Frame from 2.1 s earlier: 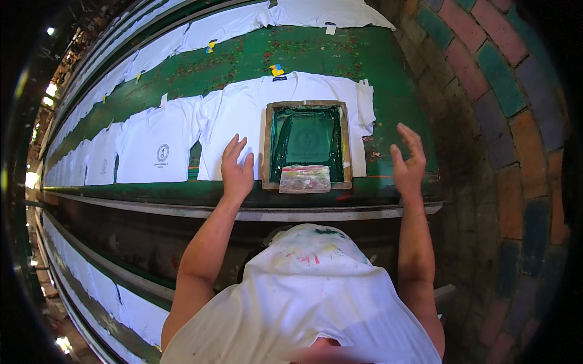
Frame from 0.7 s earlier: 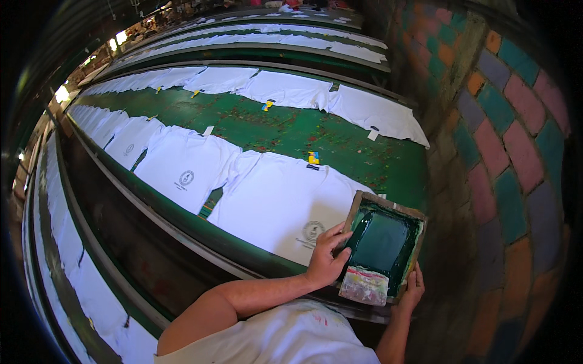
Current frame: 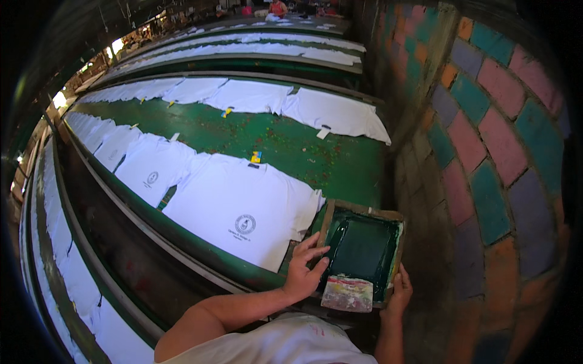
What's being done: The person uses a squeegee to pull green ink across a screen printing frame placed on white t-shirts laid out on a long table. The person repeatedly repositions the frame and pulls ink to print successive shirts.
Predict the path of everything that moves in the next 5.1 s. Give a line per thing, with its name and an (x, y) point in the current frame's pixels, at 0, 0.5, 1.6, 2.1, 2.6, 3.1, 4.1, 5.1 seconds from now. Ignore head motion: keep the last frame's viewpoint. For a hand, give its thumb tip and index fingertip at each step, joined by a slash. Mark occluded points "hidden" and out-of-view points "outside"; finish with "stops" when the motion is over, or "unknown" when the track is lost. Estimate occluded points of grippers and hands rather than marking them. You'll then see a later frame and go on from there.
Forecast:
wooden screen printing frame with green ink: (360, 252) (382, 256) (345, 258) (344, 274) (339, 288) (331, 301) outside outside
paint-stained squeegee: (348, 294) (376, 296) (366, 290) (371, 291) (368, 300) (370, 300) (353, 336) outside
left hand: (325, 261)/(327, 248) (354, 273)/(355, 260) (330, 295)/(319, 285) (347, 319)/(342, 313) (343, 347)/(335, 330) (352, 343)/(346, 338) outside outside
right hand: (397, 273)/(397, 263) (418, 268)/(414, 259) (381, 240)/(372, 232) (368, 239)/(356, 235) (362, 249)/(348, 246) (352, 254)/(337, 249) (302, 347)/(289, 356) outside

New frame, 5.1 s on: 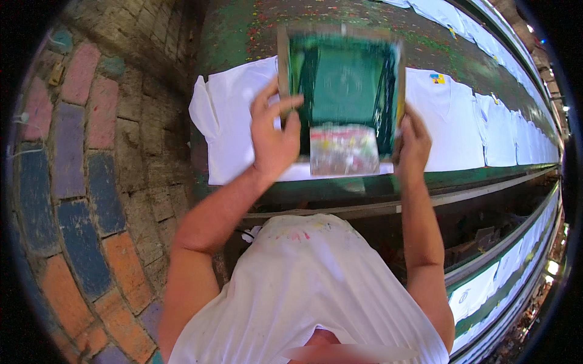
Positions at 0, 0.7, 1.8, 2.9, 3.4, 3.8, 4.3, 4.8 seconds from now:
wooden screen printing frame with green ink: (342, 93) (346, 141) (334, 141) stops
paint-stained squeegee: (343, 150) (346, 189) (337, 187) (337, 183) (343, 165) (339, 111) (342, 179) (336, 130)
left hand: (292, 117)/(299, 100) (306, 161)/(315, 149) (297, 159)/(300, 149) (301, 157)/(296, 136) (287, 153)/(297, 137) (287, 148)/(291, 140) (282, 149)/(289, 138) (294, 148)/(295, 134)
right hand: (404, 117)/(401, 106) (391, 162)/(392, 151) (378, 161)/(381, 145) (350, 203)/(344, 184) (364, 171)/(352, 161) (357, 118)/(342, 106) (361, 185)/(345, 175) (360, 140)/(341, 126)

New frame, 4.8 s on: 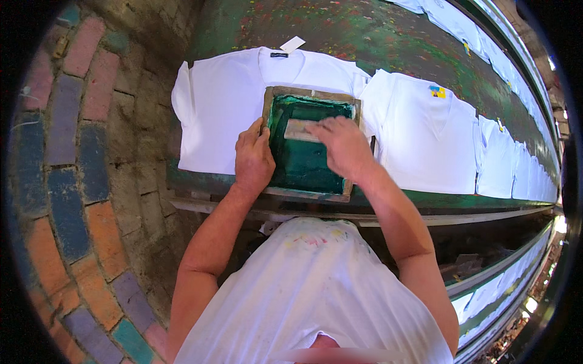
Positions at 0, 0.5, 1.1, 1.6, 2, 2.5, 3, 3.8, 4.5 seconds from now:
wooden screen printing frame with green ink: (308, 144) (308, 143) (308, 142) (307, 142) (314, 141) (443, 169) (462, 173) (441, 167) (441, 167)
paint-stained squeegee: (308, 131) (312, 128) (301, 179) (302, 190) (307, 194) (431, 211) (455, 209) (439, 205) (438, 204)
left hand: (264, 143)/(267, 129) (265, 143)/(268, 128) (266, 142)/(267, 127) (263, 147)/(271, 132) (267, 149)/(272, 136) (420, 169)/(429, 161) (442, 180)/(453, 171) (422, 177)/(429, 169) (421, 174)/(427, 168)
right hand: (332, 145)/(313, 127) (337, 136)/(316, 121) (318, 193)/(303, 177) (344, 182)/(361, 158) (350, 174)/(363, 151) (457, 198)/(460, 185) (476, 197)/(477, 187) (459, 188)/(461, 176) (459, 186)/(460, 175)

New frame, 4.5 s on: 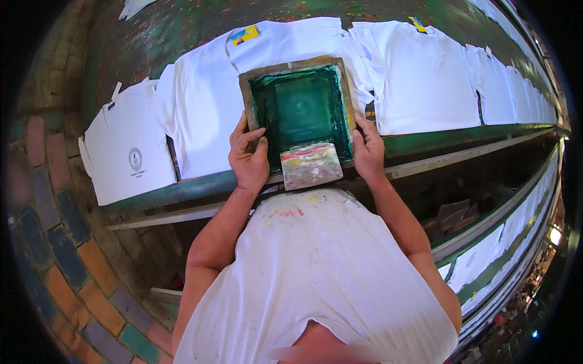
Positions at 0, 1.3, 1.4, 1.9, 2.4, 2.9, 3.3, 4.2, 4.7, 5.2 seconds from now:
wooden screen printing frame with green ink: (299, 118) (307, 121) (306, 121) (303, 118) (296, 118) (298, 118) (302, 117) (301, 117) (299, 117) (379, 100)
paint-stained squeegee: (311, 167) (309, 148) (309, 143) (298, 98) (306, 150) (302, 135) (300, 108) (307, 163) (309, 168) (384, 154)
left hand: (263, 139)/(263, 130) (253, 110)/(266, 73) (254, 111)/(267, 74) (247, 108)/(261, 76) (240, 111)/(255, 74) (242, 114)/(255, 74) (246, 109)/(260, 75) (259, 126)/(252, 104) (256, 147)/(262, 132) (336, 122)/(340, 107)
right hand: (355, 131)/(354, 115) (333, 148)/(316, 139) (333, 143)/(317, 134) (323, 107)/(302, 96) (329, 145)/(312, 140) (327, 142)/(306, 133) (327, 107)/(306, 100) (324, 178)/(312, 162) (349, 136)/(351, 115) (418, 127)/(421, 105)

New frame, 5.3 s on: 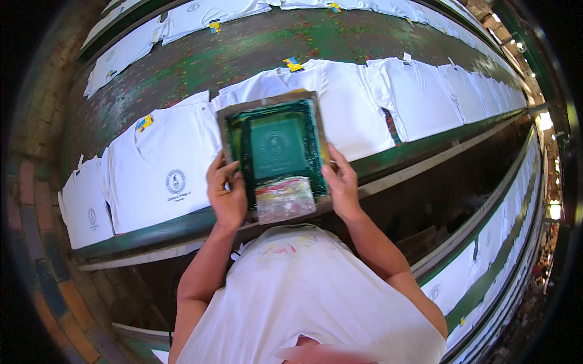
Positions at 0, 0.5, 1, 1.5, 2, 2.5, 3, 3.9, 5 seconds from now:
wooden screen printing frame with green ink: (274, 152) (368, 136) (340, 132) (336, 134) (334, 134) (332, 133) (341, 133) stops
paint-stained squeegee: (285, 200) (377, 173) (353, 168) (351, 168) (346, 168) (358, 161) (353, 150) (358, 159) (340, 101)
left hand: (238, 176)/(236, 164) (338, 154)/(344, 141) (315, 153)/(317, 143) (312, 154)/(314, 147) (306, 153)/(308, 148) (306, 152)/(306, 142) (310, 153)/(308, 136) (301, 158)/(302, 141) (304, 156)/(307, 137)
right hand: (321, 168)/(327, 146) (404, 148)/(403, 137) (375, 143)/(376, 129) (374, 144)/(375, 130) (374, 145)/(372, 129) (371, 171)/(366, 156) (369, 150)/(358, 143) (370, 162)/(359, 156) (355, 106)/(340, 101)

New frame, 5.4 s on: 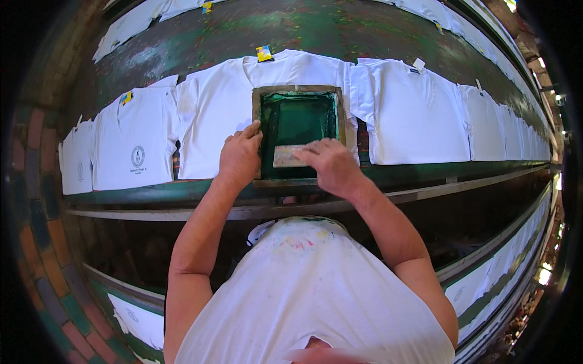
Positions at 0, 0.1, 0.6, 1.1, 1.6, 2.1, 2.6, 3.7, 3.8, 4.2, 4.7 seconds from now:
wooden screen printing frame with green ink: (299, 136) (298, 135) (297, 132) (301, 135) (301, 135) (301, 135) (301, 135) (322, 126) (354, 124) (454, 142) (444, 133)
paint-stained squeegee: (295, 156) (295, 167) (302, 174) (302, 174) (302, 174) (302, 174) (302, 174) (322, 176) (356, 173) (454, 176) (449, 166)
left hand: (251, 150)/(259, 134) (250, 149)/(258, 134) (247, 124)/(248, 114) (310, 79)/(317, 69) (317, 82)/(323, 74) (273, 81)/(275, 72) (250, 131)/(251, 117) (275, 148)/(277, 135) (305, 141)/(308, 129) (425, 151)/(434, 134) (420, 145)/(425, 135)
right hand: (317, 162)/(298, 152) (315, 174)/(298, 164) (341, 176)/(361, 144) (480, 276)/(491, 295) (476, 333)/(472, 353) (493, 272)/(501, 272) (426, 181)/(426, 182) (361, 147)/(366, 129) (388, 145)/(392, 128) (467, 162)/(465, 153) (458, 151)/(456, 141)

